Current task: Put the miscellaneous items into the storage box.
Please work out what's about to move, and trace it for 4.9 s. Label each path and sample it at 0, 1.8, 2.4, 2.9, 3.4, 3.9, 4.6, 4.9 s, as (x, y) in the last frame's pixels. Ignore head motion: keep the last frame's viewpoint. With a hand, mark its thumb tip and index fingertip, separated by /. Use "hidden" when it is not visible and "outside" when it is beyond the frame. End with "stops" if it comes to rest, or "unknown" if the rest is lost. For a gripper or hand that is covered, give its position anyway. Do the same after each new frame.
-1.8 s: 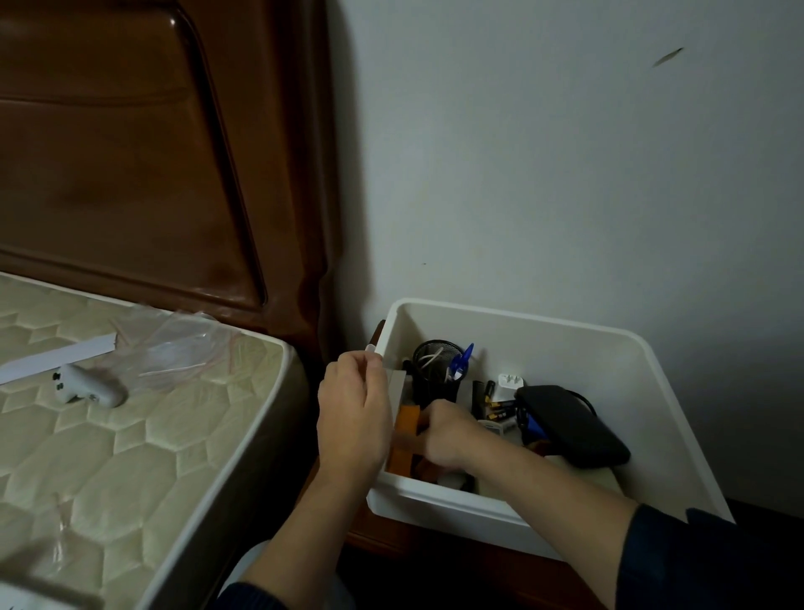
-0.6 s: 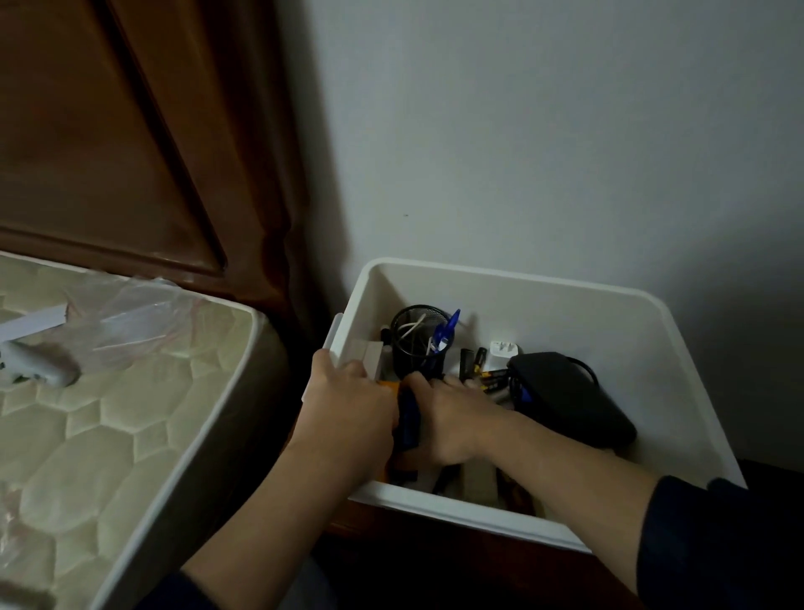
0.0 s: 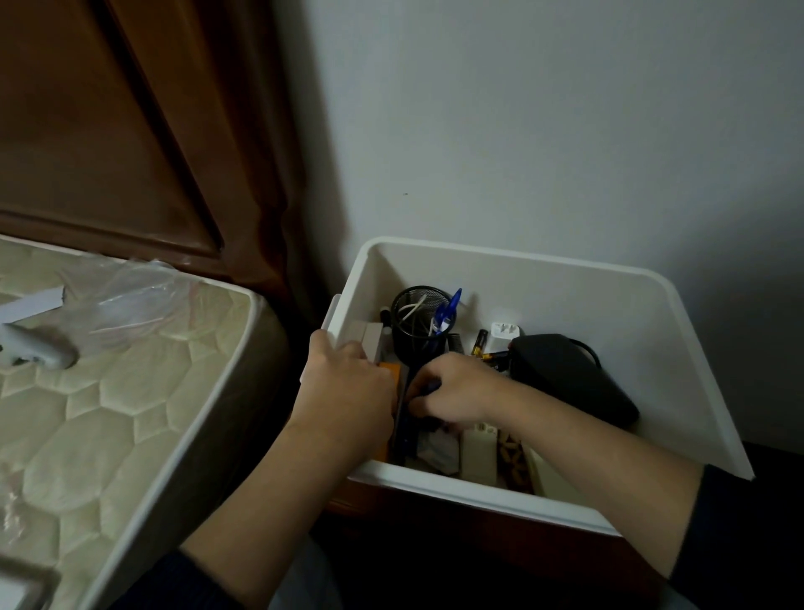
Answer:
blue stapler: (410, 418) (484, 402) (487, 407) (542, 390) (529, 400) (456, 401) (410, 427) (408, 421)
small white and pale blue box: (438, 450) (438, 450) (438, 450) (438, 445) (478, 456) stops
left hand: (376, 389)/(369, 392) (409, 451)/(405, 429) (440, 405)/(438, 397) (467, 409)/(459, 410) (445, 452)/(439, 448) (384, 398)/(389, 397) (379, 389)/(368, 399) (384, 372)/(397, 361)
right hand: (408, 408)/(405, 399) (488, 404)/(472, 398) (489, 393)/(481, 397) (550, 369)/(534, 375) (541, 380)/(524, 381) (486, 390)/(468, 378) (437, 413)/(421, 411) (414, 419)/(420, 378)

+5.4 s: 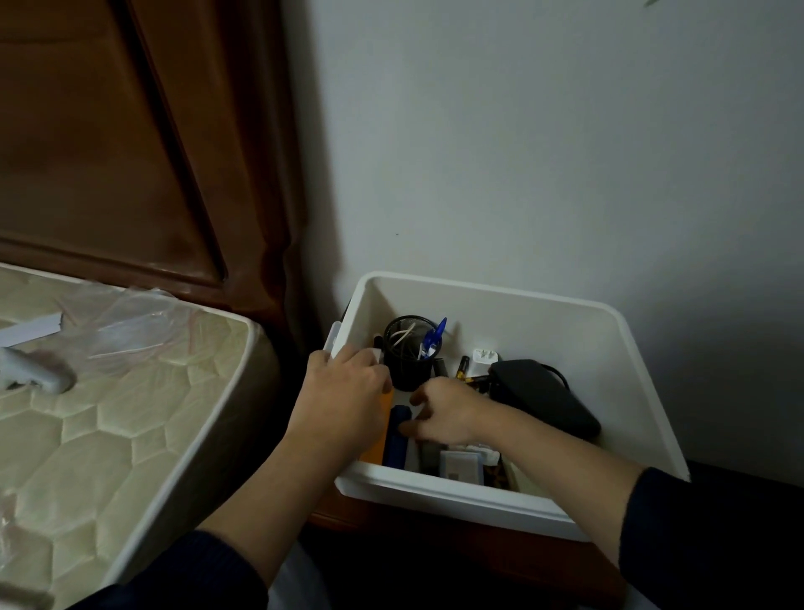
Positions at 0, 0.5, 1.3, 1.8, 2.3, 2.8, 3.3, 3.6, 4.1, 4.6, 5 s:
black zip case: (544, 397) (535, 391) (559, 375) (481, 380) (494, 368) (492, 365) (496, 360) (489, 361) (490, 371) (475, 402) (486, 415)
blue battery pack with cable: hidden hidden (586, 435) (535, 397) (531, 400) (533, 399) (537, 399) (537, 401) (545, 396) (561, 389) (547, 469)
green tube: hidden hidden hidden hidden hidden hidden hidden hidden (528, 368) (550, 350) (536, 443)
left hand: (384, 388)/(394, 374) (485, 416)/(484, 411) (496, 359)/(477, 348) (441, 355)/(426, 337) (448, 363)/(435, 345) (449, 362)/(435, 341) (449, 362)/(435, 340) (450, 362)/(434, 340) (449, 361)/(434, 338) (441, 356)/(424, 336) (439, 357)/(424, 335)
right hand: (397, 427)/(408, 408) (522, 426)/(537, 391) (538, 356)/(517, 346) (544, 387)/(548, 365) (526, 416)/(532, 376) (515, 416)/(540, 389) (515, 414)/(538, 397) (518, 415)/(538, 384) (526, 393)/(543, 371) (539, 383)/(551, 365) (533, 471)/(531, 451)

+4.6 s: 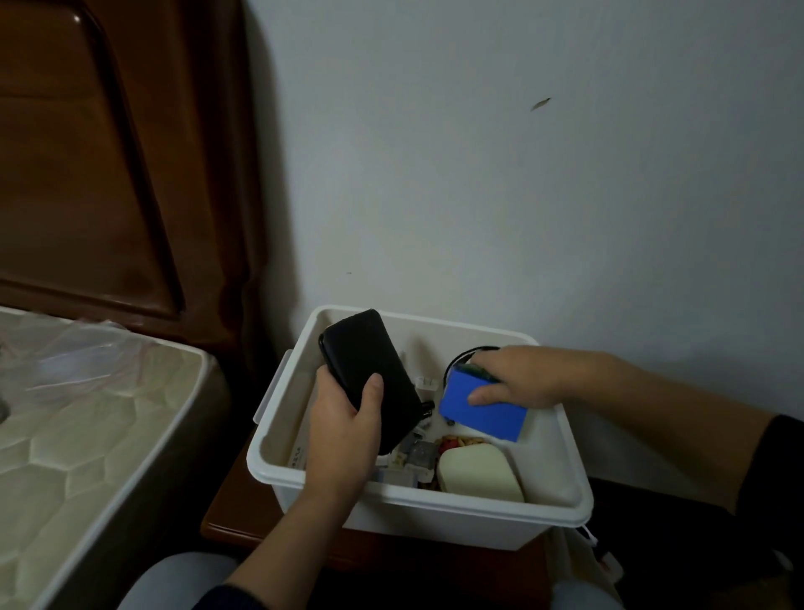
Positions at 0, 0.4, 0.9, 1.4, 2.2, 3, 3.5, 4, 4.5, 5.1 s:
black zip case: (371, 380) (375, 385) (382, 382) (475, 346) (530, 326) (476, 367) (462, 387) (447, 388) (456, 393) (459, 394)
blue battery pack with cable: (484, 405) (475, 480) (486, 485) stops
green tube: (475, 372) (466, 457) (485, 469) stops
left hand: (377, 374)/(362, 356) (375, 374)/(361, 355) (373, 374)/(362, 353) (444, 367)/(437, 352) (441, 426)/(449, 405) (415, 442)/(420, 419) (408, 449)/(419, 413) (409, 443)/(415, 419) (412, 444)/(425, 410) (418, 438)/(427, 414)
right hand: (466, 401)/(477, 385) (462, 482)/(463, 466) (470, 430)/(483, 451) (468, 344)/(465, 327) (506, 353)/(513, 337) (478, 371)/(471, 358) (464, 393)/(454, 385) (473, 426)/(450, 400) (484, 425)/(465, 395) (483, 425)/(463, 392)

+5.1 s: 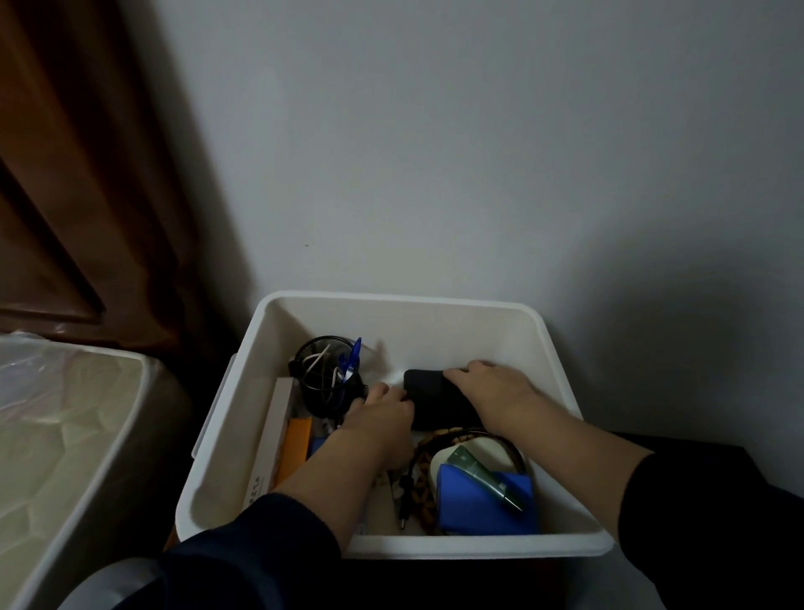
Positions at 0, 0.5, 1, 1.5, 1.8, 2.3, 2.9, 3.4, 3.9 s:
black zip case: (446, 400) (490, 436) stops
blue battery pack with cable: (485, 502) (461, 488) (469, 476) (505, 431) (513, 410) (554, 376) (586, 380) (552, 306) (531, 306)
green tube: (484, 477) (484, 477) (476, 459) (540, 495) stops
cream rounded square case: (477, 455) (477, 455) (477, 455) (477, 455) (477, 455) (493, 483) (493, 467) (416, 422) (438, 408)
left hand: (404, 437)/(413, 405) (431, 455)/(443, 444) (423, 482)/(442, 466) (465, 497)/(466, 460) (485, 490)/(461, 444) (492, 493)/(461, 434) (498, 436)/(473, 418) (394, 386)/(383, 386) (424, 386)/(411, 396)
right hand: (478, 412)/(453, 375) (455, 526)/(454, 452) (461, 505)/(472, 468) (486, 408)/(500, 390) (517, 380)/(530, 350) (595, 364)/(539, 349) (621, 370)/(564, 348) (579, 291)/(553, 258) (538, 295)/(543, 234)

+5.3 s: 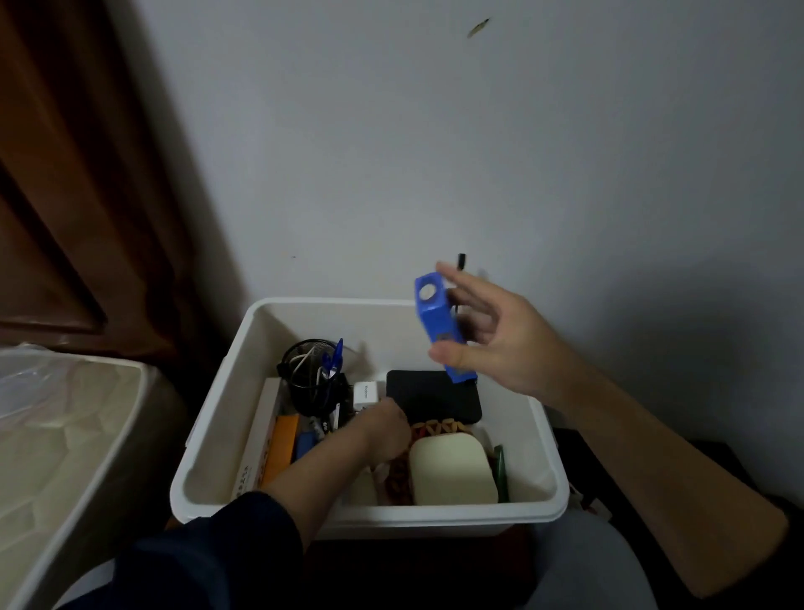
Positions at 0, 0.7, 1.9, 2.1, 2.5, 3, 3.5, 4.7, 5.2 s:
blue battery pack with cable: (443, 326) (434, 393) (442, 397) (448, 397) stops
green tube: (500, 473) (500, 473) (500, 473) (500, 473) (488, 447) (473, 416) (459, 387) (484, 423) (484, 425)
left hand: (408, 427)/(411, 434) (399, 371)/(411, 381) (415, 434)/(419, 412) (414, 434)/(419, 413) (429, 478)/(419, 417) (425, 477)/(407, 416) (438, 471)/(408, 428) (420, 457)/(445, 439) (410, 462)/(447, 440)
right hand: (435, 353)/(441, 271) (437, 424)/(412, 366) (472, 406)/(451, 365) (476, 416)/(473, 403) (486, 458)/(477, 446) (490, 450)/(490, 438) (476, 377)/(483, 381) (496, 388)/(497, 392) (497, 397)/(496, 393)

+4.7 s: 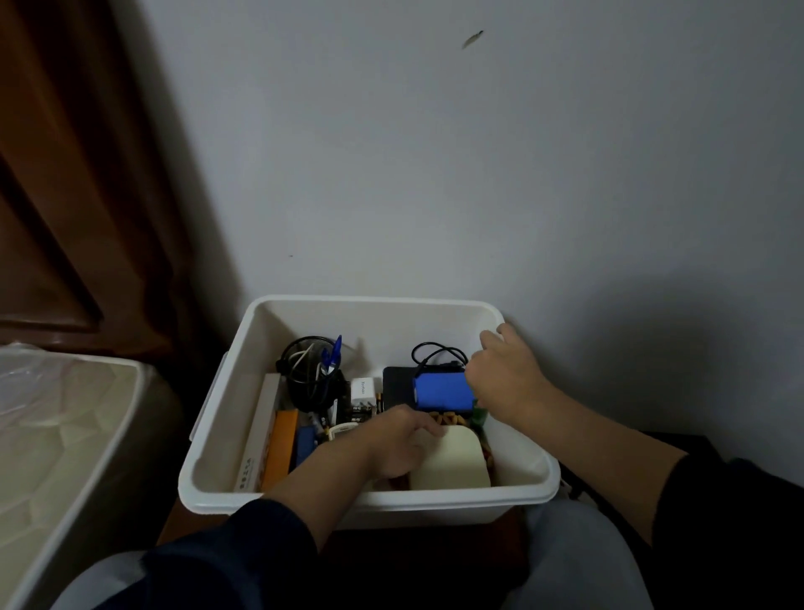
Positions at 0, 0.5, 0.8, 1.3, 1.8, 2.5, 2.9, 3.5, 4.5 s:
small white and pale blue box: hidden hidden hidden (329, 476) (326, 478) (336, 438) (415, 432) (452, 456) (466, 454)
left hand: (417, 448)/(441, 431) (408, 453)/(443, 432) (407, 455)/(445, 432) (357, 340)/(349, 358) (277, 393)/(247, 340) (275, 396)/(256, 352) (281, 391)/(271, 348) (417, 456)/(414, 451) (395, 445)/(411, 445)
right hand: (489, 381)/(491, 385) (491, 390)/(490, 386) (489, 389)/(487, 382) (421, 356)/(414, 340) (325, 481)/(337, 416) (339, 438)/(341, 429) (413, 417)/(393, 411) (465, 393)/(432, 382) (461, 464)/(437, 430)

